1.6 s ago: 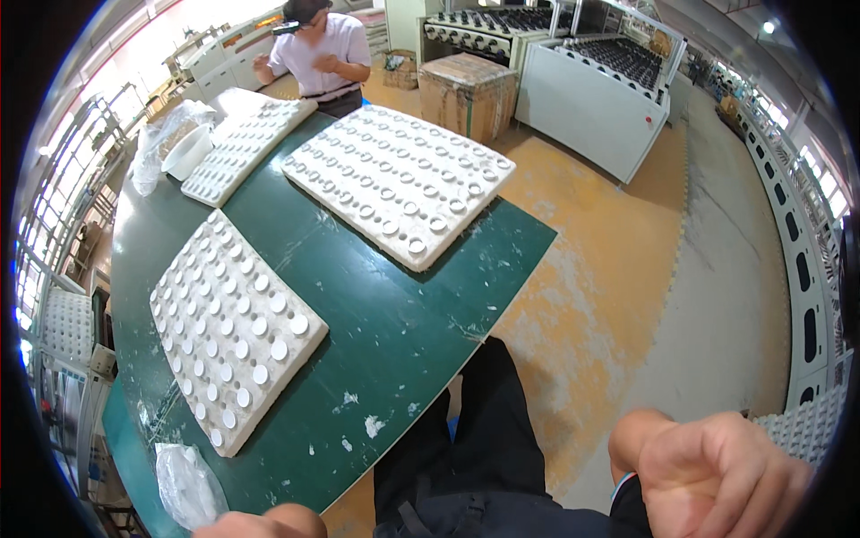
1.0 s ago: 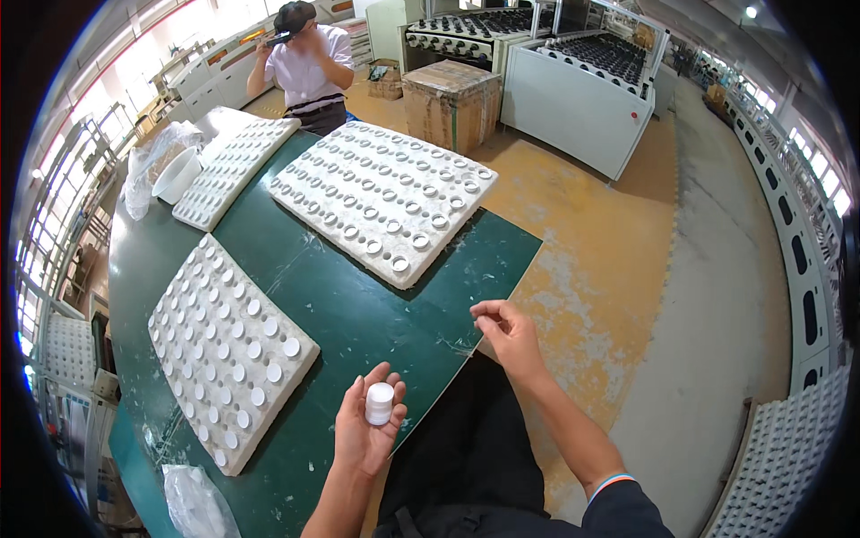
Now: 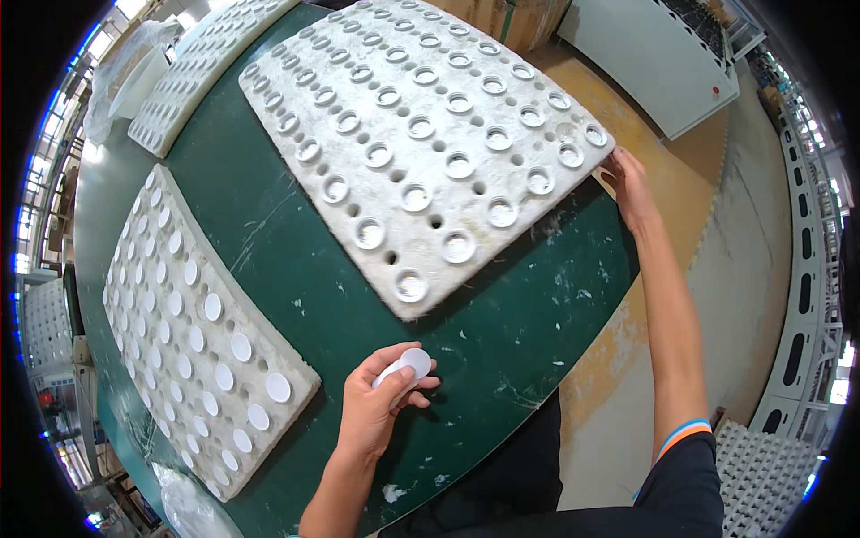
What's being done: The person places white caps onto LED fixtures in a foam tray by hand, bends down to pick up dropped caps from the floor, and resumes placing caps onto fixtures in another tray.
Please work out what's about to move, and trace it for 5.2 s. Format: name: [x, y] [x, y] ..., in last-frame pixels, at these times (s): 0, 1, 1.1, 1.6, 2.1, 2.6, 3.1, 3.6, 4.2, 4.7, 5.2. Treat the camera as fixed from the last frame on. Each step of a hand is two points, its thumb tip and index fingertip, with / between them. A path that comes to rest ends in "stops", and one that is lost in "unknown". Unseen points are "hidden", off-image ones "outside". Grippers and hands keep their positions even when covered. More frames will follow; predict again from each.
foam tray of LED fixtures: [410, 124] [396, 135] stops
stack of white caps: [402, 369] [405, 435] [407, 436] [408, 428] [383, 419] [380, 435] [424, 426] [461, 368] stops
white round cap: hidden [468, 423] [468, 420] [445, 408] [418, 401] [415, 416] [469, 421] [585, 171] [574, 166] stops
left hand: [411, 367]/[415, 347] [427, 413]/[438, 426] [431, 417]/[441, 428] [432, 410]/[433, 421] [405, 402]/[409, 416] [404, 421]/[402, 423] [449, 422]/[446, 417] [468, 350]/[471, 330] [476, 357]/[477, 338] [475, 357]/[477, 336] [475, 356]/[475, 331]
right hand: [619, 148]/[603, 144] [478, 426]/[477, 435] [479, 421]/[476, 433] [465, 413]/[468, 423] [436, 419]/[432, 400] [449, 385]/[437, 379] [480, 409]/[462, 410] [582, 187]/[592, 169] [573, 181]/[580, 166] stops

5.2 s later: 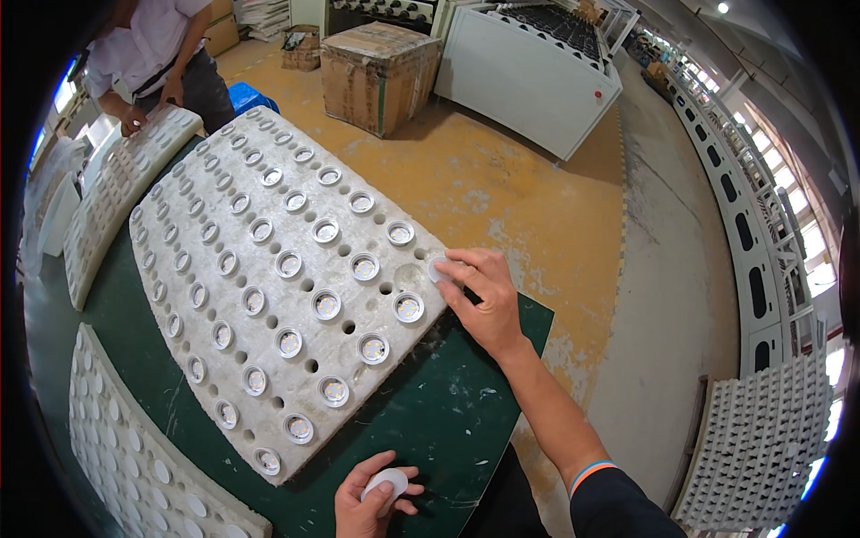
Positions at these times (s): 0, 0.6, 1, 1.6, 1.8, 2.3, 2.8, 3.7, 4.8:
stack of white caps: [384, 488] [389, 477] [382, 479] [386, 487] [380, 488] [369, 480] [371, 479] [370, 475] [368, 470]
white round cap: hidden hidden [397, 474] [410, 467] [406, 468] [404, 466] [400, 449] [402, 304] [404, 310]
left hand: [392, 483]/[391, 455] [393, 476]/[396, 452] [395, 471]/[392, 455] [396, 470]/[405, 469] [392, 471]/[400, 473] [391, 467]/[398, 472] [384, 463]/[393, 462] [376, 467]/[377, 445] [380, 464]/[381, 450]
right hand: [445, 285]/[445, 267] [456, 291]/[454, 273] [410, 466]/[412, 461] [418, 448]/[426, 454] [416, 449]/[423, 457] [430, 454]/[419, 444] [417, 458]/[406, 441] [416, 321]/[410, 301] [398, 450]/[398, 443]

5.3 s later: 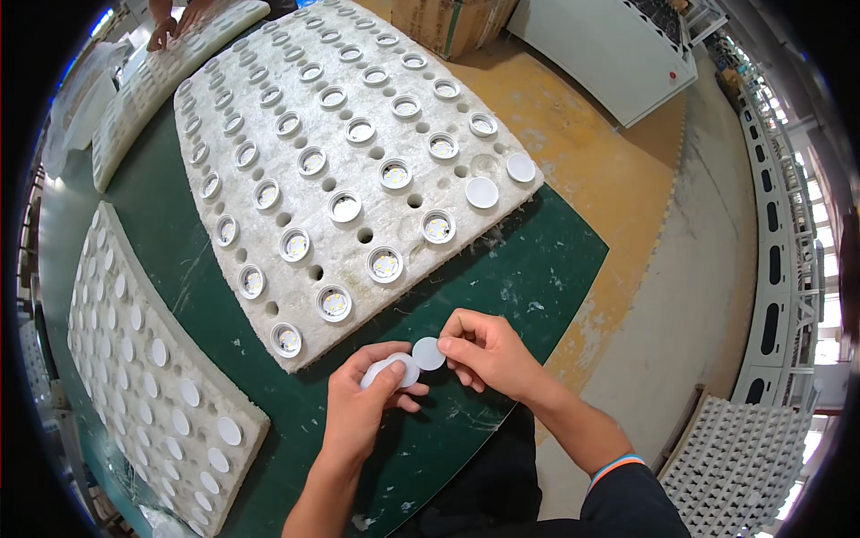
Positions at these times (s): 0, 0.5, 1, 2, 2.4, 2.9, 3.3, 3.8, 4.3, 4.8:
stack of white caps: [390, 371] [388, 378] [371, 380] [377, 380] [375, 382] [373, 384] [376, 380] [374, 370] [383, 392] [402, 397]
white round cap: [429, 354] [425, 359] [401, 354] [419, 363] [423, 377] [428, 364] [417, 364] [429, 379] [445, 372] [440, 385]
left hand: [401, 360]/[406, 351] [413, 362]/[417, 368] [387, 354]/[393, 367] [394, 350]/[407, 356] [409, 379]/[419, 366] [398, 360]/[405, 368] [404, 362]/[407, 378] [401, 345]/[403, 359] [411, 372]/[423, 370] [430, 378]/[424, 388]
right hand: [441, 342]/[447, 353] [438, 346]/[441, 355] [436, 356]/[429, 353] [434, 354]/[438, 369] [436, 366]/[433, 366] [438, 362]/[437, 346] [445, 353]/[440, 360] [443, 378]/[445, 382] [461, 367]/[462, 382] [448, 364]/[447, 366]

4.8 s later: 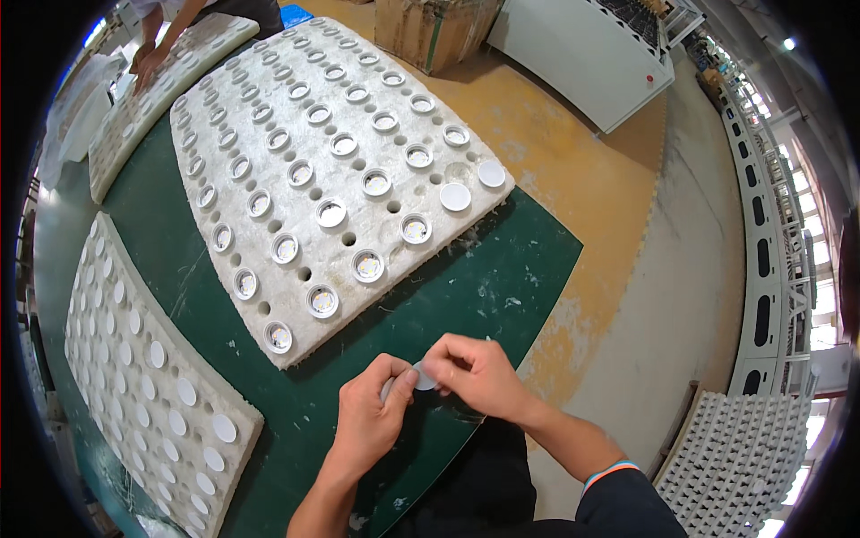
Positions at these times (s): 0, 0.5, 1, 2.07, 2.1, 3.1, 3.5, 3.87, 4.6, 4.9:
stack of white caps: [388, 389] [379, 377] [363, 376] [371, 368] [370, 368] [377, 362] [378, 366] [356, 367] [366, 377] [355, 374]
white round cap: [423, 375] [416, 369] [454, 257] [412, 226] stops
white round cap: hidden hidden hidden hidden hidden hidden [395, 358] [401, 346] [396, 354] [410, 344]
left hand: [414, 370]/[409, 381] [403, 364]/[401, 381] [358, 345]/[374, 336] [375, 355]/[385, 341] [375, 355]/[385, 340] [386, 353]/[389, 335] [392, 355]/[392, 347] [362, 351]/[365, 343] [383, 353]/[387, 364] [366, 348]/[374, 349]
right hand: [430, 357]/[430, 359] [424, 385]/[425, 360] [450, 279]/[459, 254] [422, 248]/[418, 224] [422, 248]/[417, 224] [432, 294]/[427, 274] [405, 349]/[412, 351] [411, 335]/[418, 345] [407, 369]/[399, 347] [428, 335]/[409, 342]

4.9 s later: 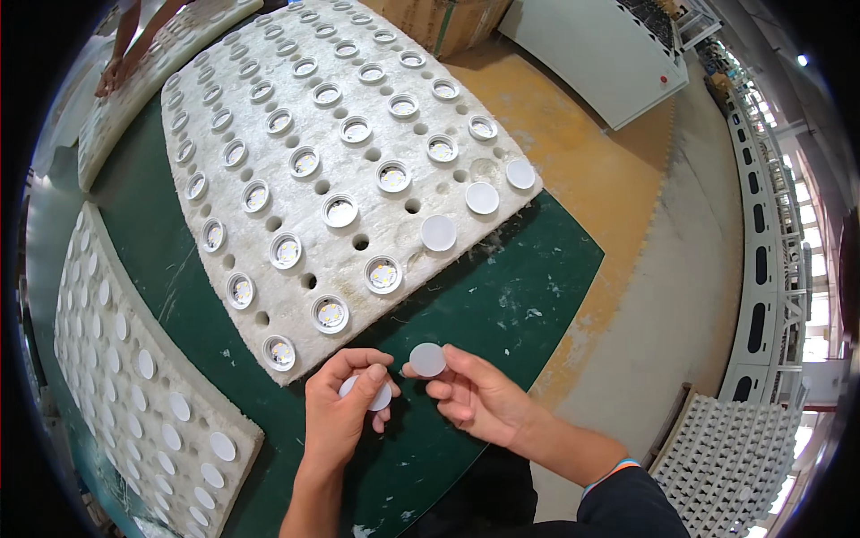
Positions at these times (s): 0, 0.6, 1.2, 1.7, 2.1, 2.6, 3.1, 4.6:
stack of white caps: [367, 391] [374, 387] [360, 387] [345, 400] [345, 400] [354, 394] stops
white round cap: [427, 359] [424, 376] [414, 378] [387, 386] [386, 386] [395, 372] [389, 273] [389, 270]
left hand: [380, 364]/[387, 363] [406, 367]/[404, 378] [395, 371]/[390, 382] [369, 379]/[370, 389] [366, 378]/[369, 389] [371, 375]/[375, 382] [365, 376]/[374, 355] [373, 379]/[373, 353]
right hand: [448, 350]/[426, 357] [448, 359]/[414, 372] [438, 361]/[414, 371] [415, 398]/[417, 368] [399, 404]/[400, 365] [402, 384]/[400, 361] [398, 292]/[388, 265] [411, 337]/[403, 321]

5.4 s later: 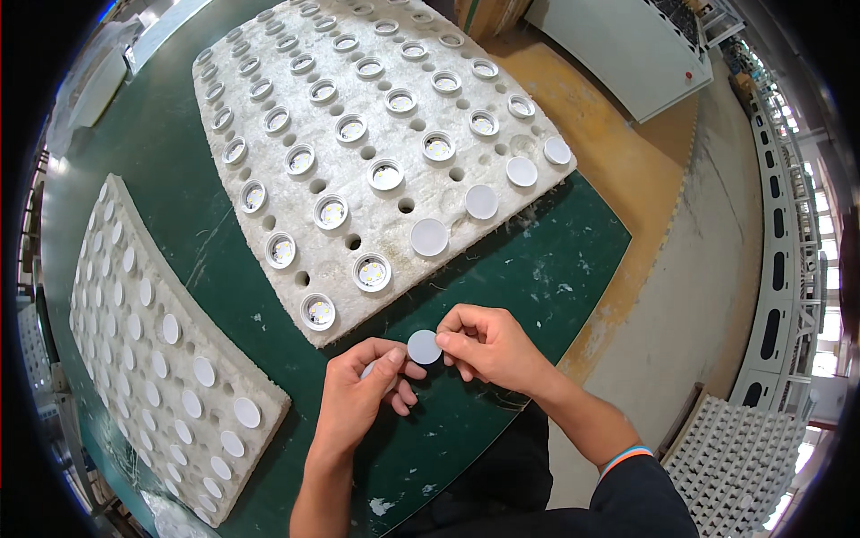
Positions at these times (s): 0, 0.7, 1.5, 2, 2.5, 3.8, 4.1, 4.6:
white round cap: [425, 347] [426, 357] [462, 333] [406, 286] [379, 274] stops
left hand: [399, 349]/[409, 355] [396, 346]/[410, 355] [381, 345]/[388, 317] [382, 350]/[390, 329] [384, 353]/[394, 335] [384, 360]/[394, 339] [382, 358]/[395, 344] [381, 353]/[389, 357]
right hand: [440, 339]/[443, 347] [440, 363]/[434, 343] [487, 321]/[452, 330] [411, 309]/[410, 274] [387, 294]/[371, 264] [414, 351]/[413, 337] [414, 343]/[421, 347] [414, 341]/[423, 345]

